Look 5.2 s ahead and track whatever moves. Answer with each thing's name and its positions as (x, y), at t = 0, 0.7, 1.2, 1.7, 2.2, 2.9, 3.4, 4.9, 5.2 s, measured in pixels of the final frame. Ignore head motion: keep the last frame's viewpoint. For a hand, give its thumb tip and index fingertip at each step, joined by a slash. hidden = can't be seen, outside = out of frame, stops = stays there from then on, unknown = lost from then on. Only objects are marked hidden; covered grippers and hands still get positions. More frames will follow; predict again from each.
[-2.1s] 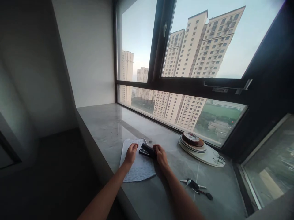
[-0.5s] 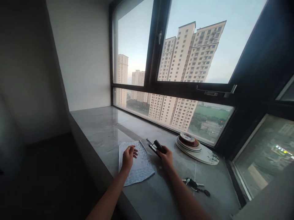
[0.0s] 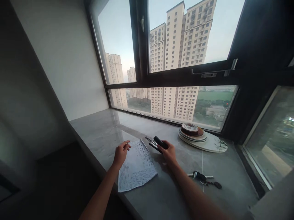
black stapler: (158, 144) (162, 143) (165, 142) (163, 142) (151, 149) (149, 151) (149, 152) (155, 150) (153, 155)
left hand: (129, 144)/(131, 142) (132, 139)/(132, 138) (146, 144)/(148, 141) (147, 139)/(148, 139) (132, 145)/(135, 145) (141, 152)/(144, 150) (142, 152)/(143, 151) (141, 153)/(143, 153) (145, 160)/(145, 152)
right hand: (158, 145)/(159, 143) (162, 143)/(163, 141) (163, 142)/(164, 141) (162, 142)/(163, 141) (153, 151)/(153, 148) (152, 153)/(151, 149) (151, 155)/(150, 152) (156, 152)/(156, 147) (155, 158)/(154, 153)

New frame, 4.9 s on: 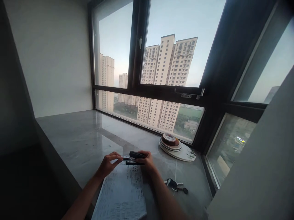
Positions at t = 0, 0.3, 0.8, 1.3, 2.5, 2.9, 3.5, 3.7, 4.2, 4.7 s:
black stapler: (136, 158) (133, 163) (145, 152) (145, 153) (134, 166) (132, 166) (134, 164) (134, 164) (144, 150) (122, 160)
left hand: (121, 160)/(123, 160) (124, 167)/(126, 159) (122, 160)/(123, 158) (121, 159)/(123, 157) (135, 183)/(134, 163) (131, 184)/(134, 165) (128, 180)/(129, 163) (129, 181)/(129, 164) (129, 182)/(131, 165) (115, 152)/(118, 155)
right hand: (136, 159)/(137, 155) (134, 165)/(134, 161) (144, 153)/(145, 149) (145, 156)/(145, 151) (133, 162)/(134, 164) (132, 164)/(131, 165) (128, 161)/(128, 165) (130, 161)/(132, 164) (142, 151)/(144, 147) (124, 160)/(124, 157)

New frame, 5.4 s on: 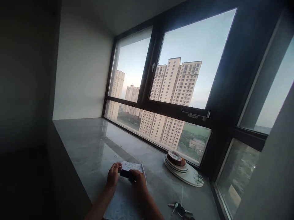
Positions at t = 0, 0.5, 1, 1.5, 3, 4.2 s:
black stapler: (127, 175) (128, 172) (128, 169) (148, 167) (148, 164) (130, 174)
left hand: (120, 163)/(121, 165) (119, 164)/(119, 163) (122, 164)/(121, 163) (127, 162)/(127, 164) (113, 164)/(116, 164) (124, 173)/(127, 171)
right hand: (130, 177)/(128, 172) (132, 173)/(126, 171) (136, 173)/(130, 169) (148, 172)/(148, 170) (147, 167)/(148, 165) (130, 179)/(132, 175)

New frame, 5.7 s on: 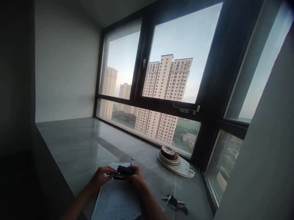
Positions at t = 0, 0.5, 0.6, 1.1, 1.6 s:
black stapler: (124, 173) (128, 176) (124, 176) (123, 177) (153, 181)
right hand: (124, 177)/(125, 172) (131, 176)/(131, 172) (127, 178)/(127, 173) (124, 183)/(125, 175) (154, 185)/(152, 178)

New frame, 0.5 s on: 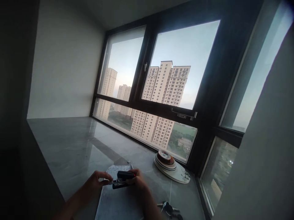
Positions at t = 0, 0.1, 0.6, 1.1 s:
black stapler: (124, 179) (120, 179) (120, 180) (149, 185)
right hand: (127, 179)/(127, 175) (123, 181)/(123, 176) (120, 186)/(121, 178) (151, 189)/(149, 182)

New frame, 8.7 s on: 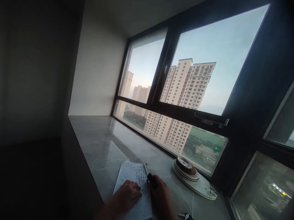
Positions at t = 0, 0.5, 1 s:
right hand: (150, 184)/(149, 181) (151, 179)/(151, 174) (149, 179)/(148, 175)

